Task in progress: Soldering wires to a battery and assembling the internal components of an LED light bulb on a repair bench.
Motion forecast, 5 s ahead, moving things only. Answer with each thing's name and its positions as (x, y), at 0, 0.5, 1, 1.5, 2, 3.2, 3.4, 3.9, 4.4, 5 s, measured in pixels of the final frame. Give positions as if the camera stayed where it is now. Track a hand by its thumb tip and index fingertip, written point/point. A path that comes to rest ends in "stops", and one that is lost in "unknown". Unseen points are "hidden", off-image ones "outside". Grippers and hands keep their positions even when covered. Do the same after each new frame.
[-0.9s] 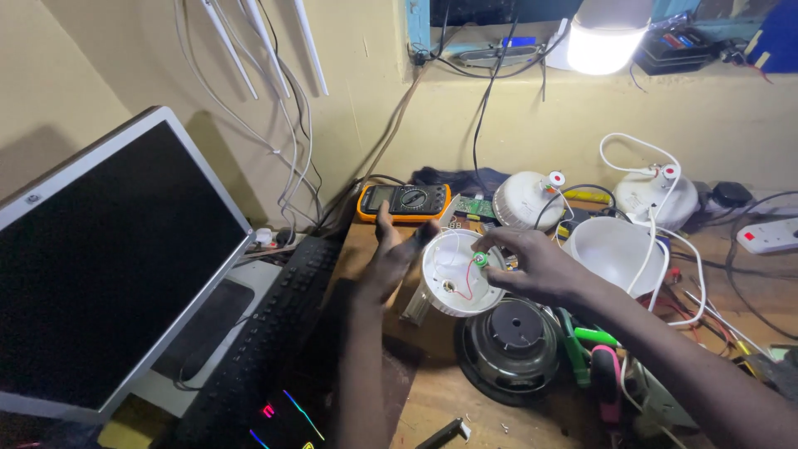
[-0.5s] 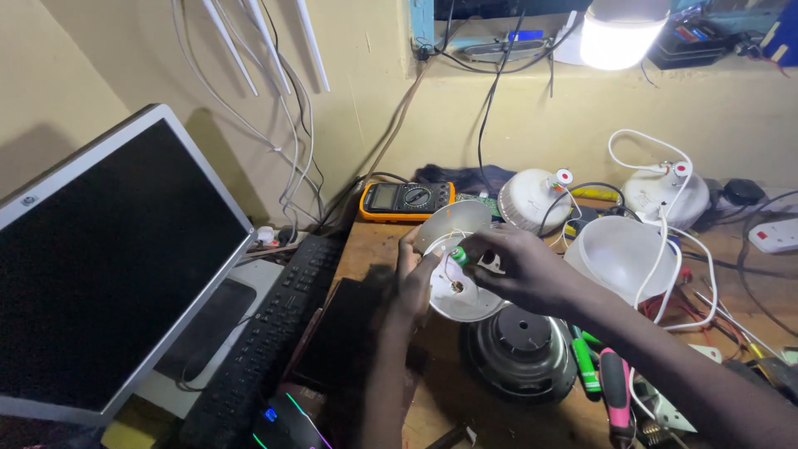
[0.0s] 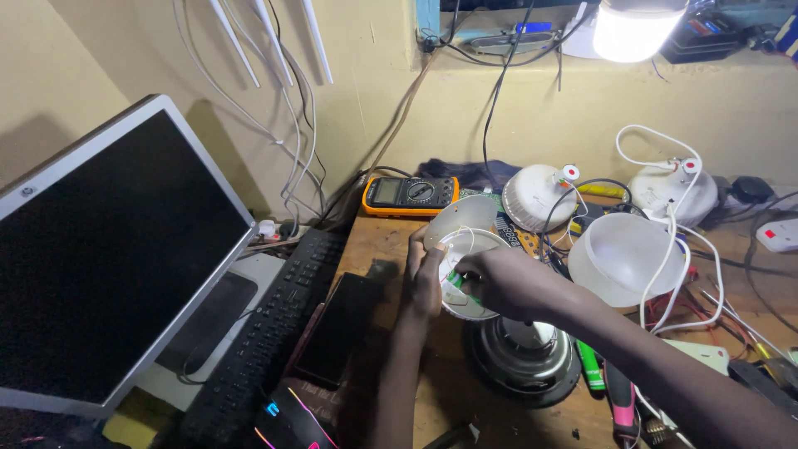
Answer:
white bulb housing cup: (474, 276) (476, 276) (473, 275) (473, 274) (472, 266) (462, 259) (468, 257) (466, 259) (471, 259) (477, 252)
green cylindrical battery: (456, 281) (454, 287) (452, 287) (458, 262) (469, 259) (466, 255) (467, 253) (459, 270) (474, 241) (474, 241)
round LED plate: (461, 221) (462, 221) (461, 222) (455, 222) (445, 224) (425, 228) (432, 227) (431, 224) (433, 227) (438, 234)
left hand: (446, 241)/(440, 221) (444, 244)/(441, 221) (441, 245)/(441, 218) (436, 244)/(434, 219) (429, 252)/(420, 231) (427, 262)/(422, 238) (428, 262)/(413, 241) (420, 249)/(402, 236) (431, 273)/(425, 257) (447, 272)/(421, 250)
right hand: (467, 287)/(460, 284) (462, 289)/(467, 292) (460, 284)/(462, 287) (472, 274)/(461, 245) (479, 269)/(463, 251) (477, 267)/(464, 251) (478, 270)/(466, 245) (468, 272)/(455, 266) (487, 256)/(488, 231) (487, 250)/(487, 244)

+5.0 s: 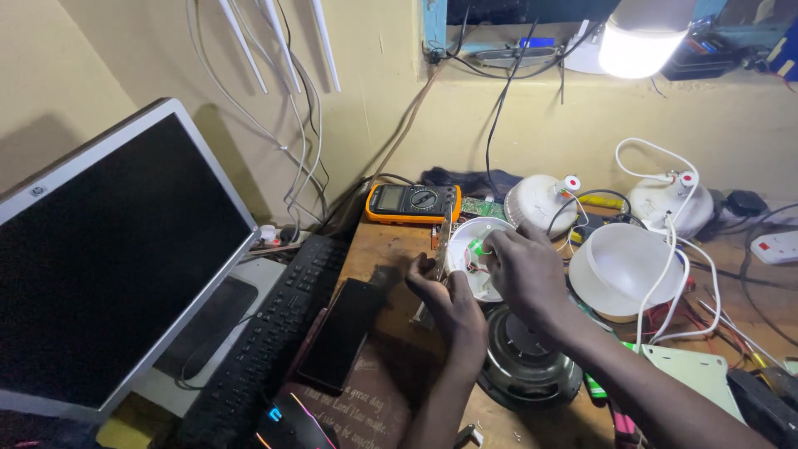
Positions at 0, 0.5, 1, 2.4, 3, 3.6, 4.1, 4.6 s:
white bulb housing cup: (483, 259) (485, 253) (490, 251) (521, 255) (519, 256) (524, 253) (534, 266) (546, 271)
green cylindrical battery: (479, 248) (490, 255) (495, 251) (526, 257) (525, 251) (532, 249) (540, 251) (549, 250)
round LED plate: (444, 241) (441, 240) (443, 233) (448, 247) (442, 250) (449, 239) (488, 310) (495, 320)
left hand: (453, 278)/(427, 257) (459, 265)/(425, 252) (474, 272)/(407, 235) (533, 278)/(504, 249) (540, 275)/(502, 245) (526, 258)/(511, 231) (533, 256)/(531, 217) (535, 255)/(551, 229)
right hand: (491, 258)/(492, 252) (487, 251)/(508, 241) (495, 249)/(514, 239) (539, 230)/(542, 243) (543, 228)/(543, 244) (546, 227)/(548, 243) (553, 227)/(551, 246) (570, 229)/(557, 234)

